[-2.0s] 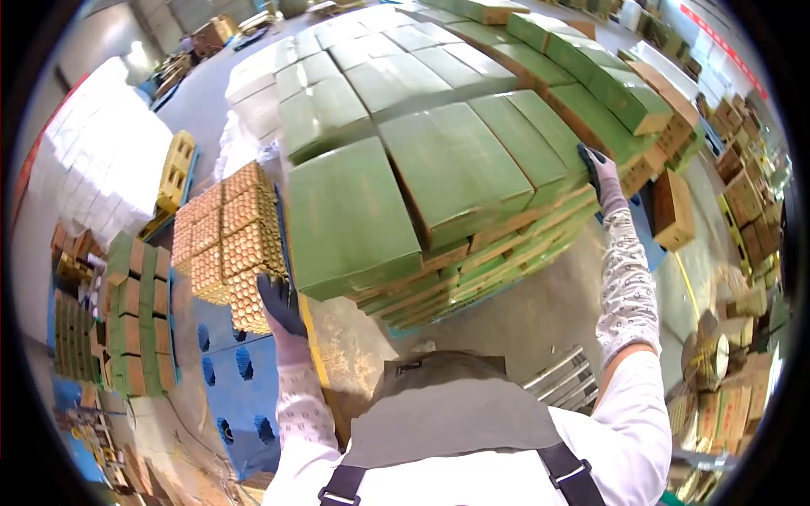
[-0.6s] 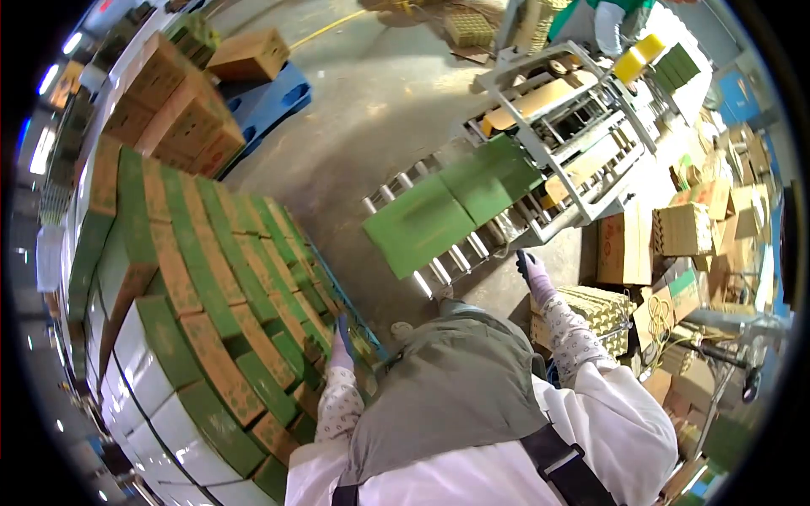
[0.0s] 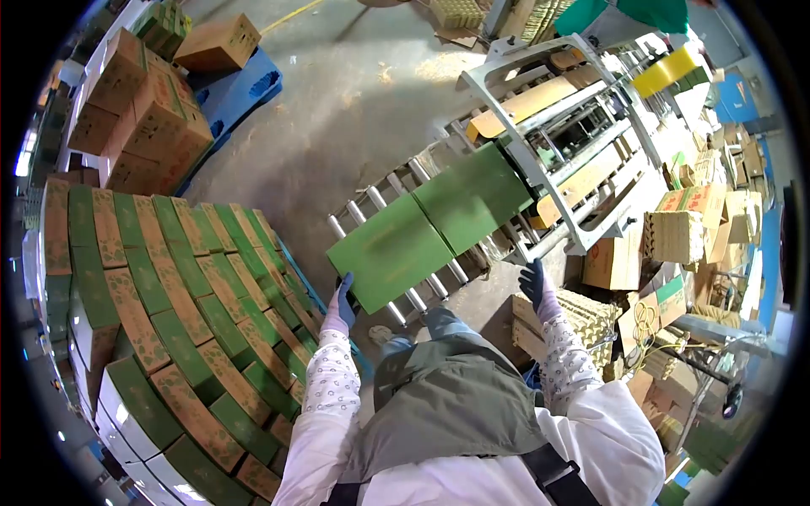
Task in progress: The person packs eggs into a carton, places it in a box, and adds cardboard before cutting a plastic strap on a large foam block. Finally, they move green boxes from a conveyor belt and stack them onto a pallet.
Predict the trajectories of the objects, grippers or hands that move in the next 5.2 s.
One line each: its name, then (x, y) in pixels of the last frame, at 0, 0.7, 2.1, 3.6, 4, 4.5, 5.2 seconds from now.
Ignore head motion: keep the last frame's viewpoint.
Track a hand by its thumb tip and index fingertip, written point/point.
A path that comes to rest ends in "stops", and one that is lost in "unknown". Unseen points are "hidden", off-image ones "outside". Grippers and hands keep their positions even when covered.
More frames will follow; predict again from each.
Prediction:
row of green boxes: (433, 225) (381, 286) hidden hidden hidden hidden hidden
row of green boxes: hidden hidden hidden (434, 225) (434, 225) (439, 224) (360, 291)
left hand: (346, 276)/(353, 273) (287, 359)/(295, 347) outside (367, 464)/(362, 452) (367, 339)/(366, 324) (336, 282)/(344, 278) (282, 380)/(274, 365)
right hand: (536, 260)/(525, 264) (499, 225)/(478, 222) unknown

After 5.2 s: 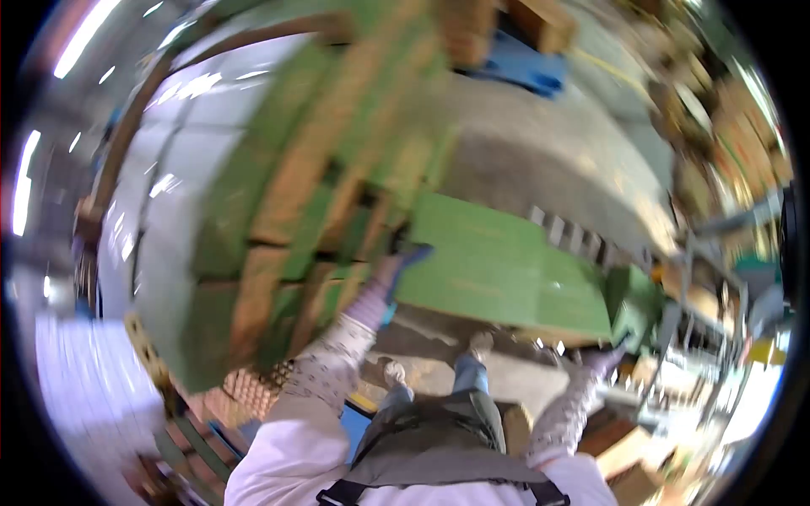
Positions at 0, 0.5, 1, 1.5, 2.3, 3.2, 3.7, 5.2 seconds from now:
row of green boxes: (519, 272) (184, 316) (52, 285) (77, 194) (138, 163) hidden hidden hidden
left hand: (421, 247)/(418, 231) (120, 461)/(95, 408) (69, 308)/(67, 293) (78, 235)/(82, 227) (92, 207)/(105, 189) (174, 265)/(174, 254) (320, 365)/(325, 364) (522, 251)/(522, 255)

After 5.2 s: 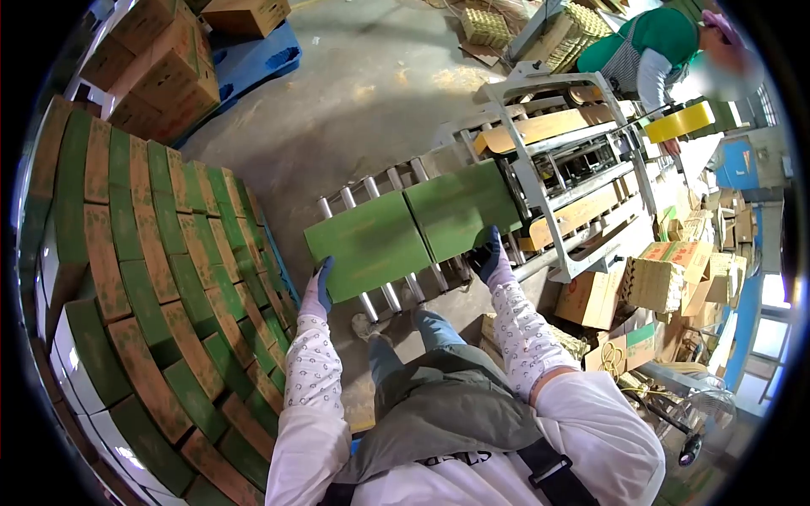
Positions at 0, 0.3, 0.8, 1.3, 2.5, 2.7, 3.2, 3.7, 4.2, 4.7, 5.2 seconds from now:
row of green boxes: (415, 228) (414, 229) (420, 228) (364, 261) hidden hidden (100, 468) hidden hidden hidden hidden
left hand: (326, 261)/(335, 258) (328, 262)/(338, 258) (315, 272)/(323, 266) (257, 318)/(262, 309) unknown
right hand: (495, 229)/(480, 232) (507, 236)/(495, 238) (529, 233)/(514, 230) (484, 228)/(475, 222) unknown

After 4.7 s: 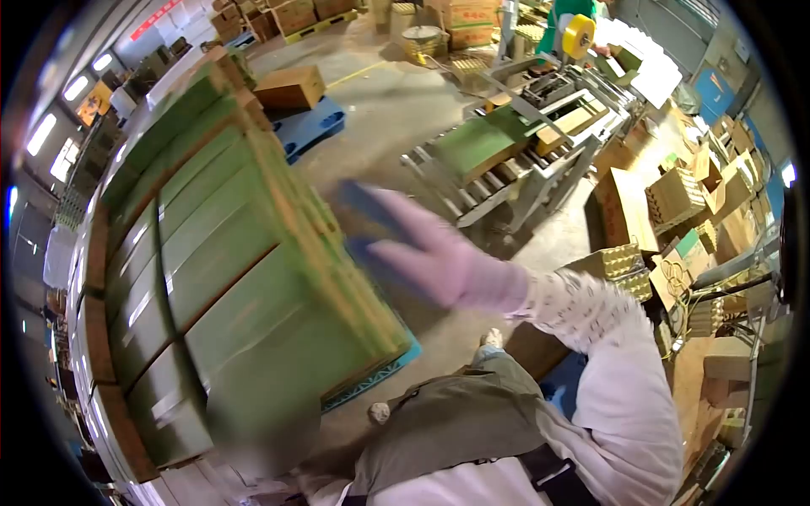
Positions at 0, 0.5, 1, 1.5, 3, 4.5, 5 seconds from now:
row of green boxes: (481, 143) (481, 143) (481, 143) (461, 135) (55, 290) hidden hidden
left hand: (282, 430)/(293, 424) (444, 228)/(446, 231) (420, 158)/(418, 179) (401, 169)/(407, 174) (140, 487)/(137, 470) (406, 324)/(415, 327) (413, 163)/(415, 179)
right hand: (367, 255)/(360, 188) (546, 247)/(539, 254) (557, 217)/(550, 231) (539, 146)/(536, 154) (91, 205)/(95, 220) (490, 159)/(495, 165) (529, 157)/(529, 164)

